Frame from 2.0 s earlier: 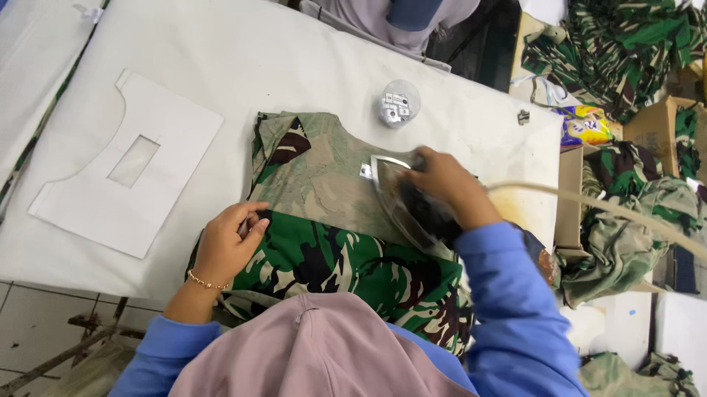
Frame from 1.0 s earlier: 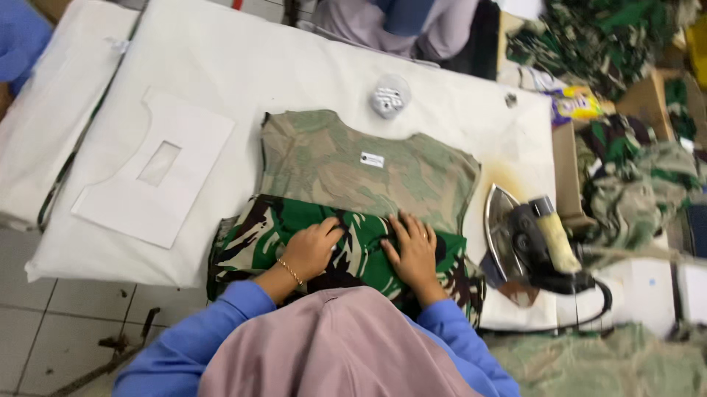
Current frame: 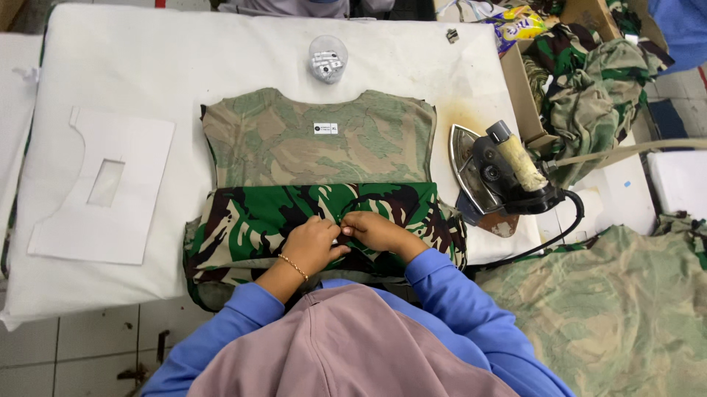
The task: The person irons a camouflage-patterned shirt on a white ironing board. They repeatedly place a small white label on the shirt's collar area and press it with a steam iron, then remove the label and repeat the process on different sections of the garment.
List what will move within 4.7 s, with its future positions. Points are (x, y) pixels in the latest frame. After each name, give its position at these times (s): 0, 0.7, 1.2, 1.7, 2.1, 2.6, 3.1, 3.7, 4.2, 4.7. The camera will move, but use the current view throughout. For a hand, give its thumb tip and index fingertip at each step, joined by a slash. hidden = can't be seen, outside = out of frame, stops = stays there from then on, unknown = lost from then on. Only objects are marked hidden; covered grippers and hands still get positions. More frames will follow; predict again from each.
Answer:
camouflage shirt: (326, 223) (324, 223) (327, 223) (327, 185) (314, 142) (319, 138) (313, 144) stops
small white label: hidden hidden hidden hidden hidden hidden hidden hidden (297, 190) (331, 176)
left hand: (346, 251)/(333, 239) (338, 243)/(336, 240) (310, 234)/(313, 227) (263, 181)/(269, 170) (244, 115)/(240, 116) (256, 94)/(251, 88) (292, 107)/(296, 97) (251, 89)/(259, 78) (262, 166)/(300, 144) (319, 186)/(313, 182)
right hand: (342, 229)/(348, 234) (346, 223)/(355, 231) (351, 240)/(351, 227) (397, 166)/(388, 164) (390, 105)/(388, 107) (376, 97)/(377, 88) (326, 120)/(322, 95) (355, 120)/(348, 96) (296, 191)/(305, 185) (329, 178)/(332, 174)

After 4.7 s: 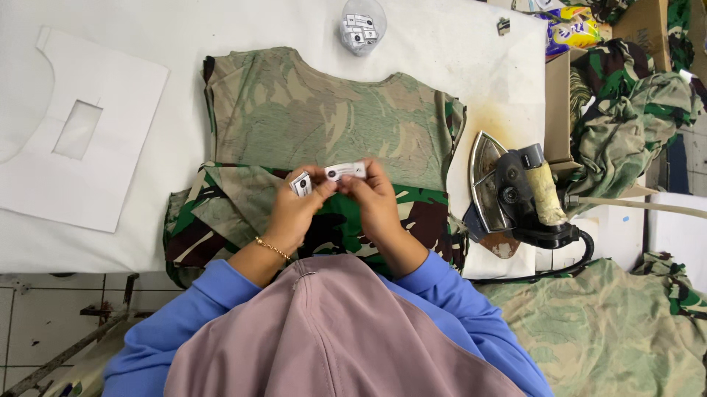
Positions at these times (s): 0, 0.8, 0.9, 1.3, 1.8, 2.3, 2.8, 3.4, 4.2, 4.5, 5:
steam iron with taped handle: (519, 195) (519, 195) (519, 195) (519, 195) (506, 187) (372, 115) (445, 153) (518, 191) stops
camouflage shirt: (320, 223) (320, 223) (320, 223) (320, 223) (320, 223) (320, 223) (320, 223) (320, 223) (314, 201) (330, 132) (330, 131)
small white label: (346, 171) (344, 107) (344, 107) (346, 108) (346, 108) (346, 108) (346, 108) (346, 108) (346, 108) hidden hidden
small stack of white labels: (300, 184) hidden hidden hidden (238, 136) (235, 178) hidden hidden hidden hidden hidden
left hand: (333, 184)/(326, 176) (336, 112)/(333, 93) (334, 111)/(335, 93) (329, 110)/(327, 87) (259, 135)/(258, 122) (252, 175)/(254, 165) (258, 191)/(261, 179) (280, 204)/(287, 206) (218, 191)/(226, 180) (256, 94)/(245, 86) (260, 47)/(250, 50)
right hand: (346, 178)/(350, 173) (352, 113)/(357, 95) (352, 114)/(356, 94) (369, 115)/(374, 94) (498, 156)/(521, 156) (349, 79)/(373, 68) (428, 113)/(450, 115) (402, 194)/(419, 170) (407, 234)/(400, 225) (416, 130)/(417, 121) (411, 95)/(420, 102)

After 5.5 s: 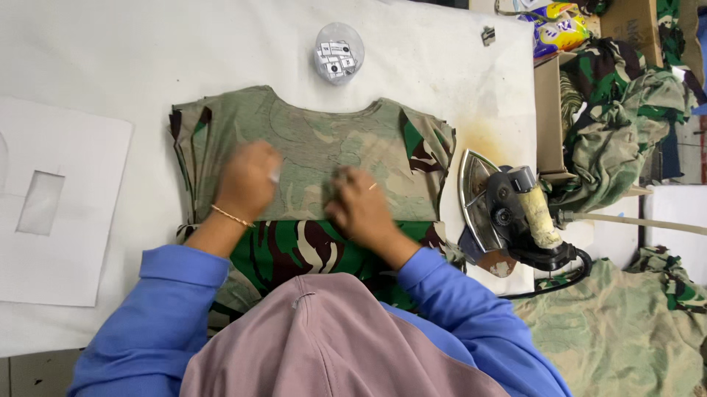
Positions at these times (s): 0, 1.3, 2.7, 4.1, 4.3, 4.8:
steam iron with taped handle: (511, 212) (511, 212) (511, 212) (511, 212) (511, 212) (485, 209)
small white label: hidden (301, 255) (320, 142) (325, 143) stops
small stack of white labels: (273, 174) (298, 262) (298, 140) hidden hidden (182, 227)
left hand: (273, 165)/(274, 164) (282, 232)/(323, 234) (310, 153)/(305, 133) (319, 158)/(316, 135) (293, 157)/(285, 132) (207, 222)/(203, 209)
right hand: (327, 205)/(331, 180) (297, 273)/(296, 246) (330, 139)/(332, 130) (339, 150)/(341, 134) (398, 151)/(401, 134) (475, 195)/(501, 182)

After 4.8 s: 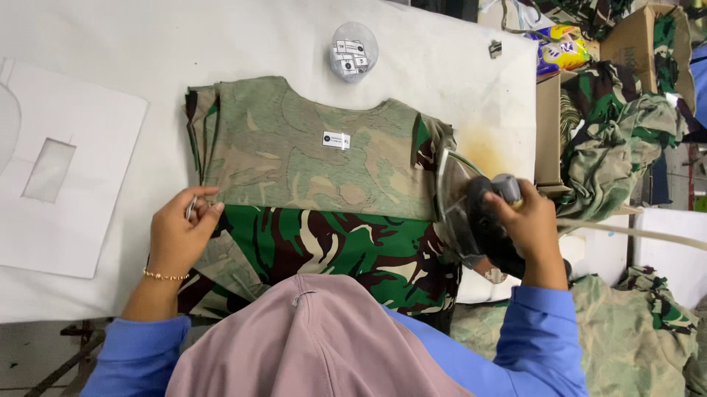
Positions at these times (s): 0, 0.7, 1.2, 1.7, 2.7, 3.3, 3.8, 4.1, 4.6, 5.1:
steam iron with taped handle: (486, 215) (360, 149) (499, 208) (511, 212) stops
camouflage shirt: (326, 245) (326, 245) (326, 245) (326, 245) (319, 250) (323, 161) (323, 158) (321, 158) (326, 161) (326, 161)
small stack of white labels: (193, 208) (228, 238) (264, 257) (293, 271) hidden hidden (251, 88) (249, 86) hidden hidden
left hand: (218, 206)/(215, 193) (246, 232)/(249, 219) (244, 246)/(236, 258) (307, 273)/(290, 266) (213, 282)/(235, 256) (239, 122)/(241, 117) (261, 101)/(249, 96) (251, 97)/(246, 90) (305, 120)/(294, 123) (20, 330)/outside
right hand: (479, 198)/(504, 188) (333, 120)/(365, 113) (491, 196)/(527, 177) (326, 307)/(326, 289) (434, 276)/(424, 262) (413, 137)/(409, 137) (386, 123)/(401, 119) (392, 117)/(403, 113) (349, 139)/(358, 107) (430, 293)/(432, 292)

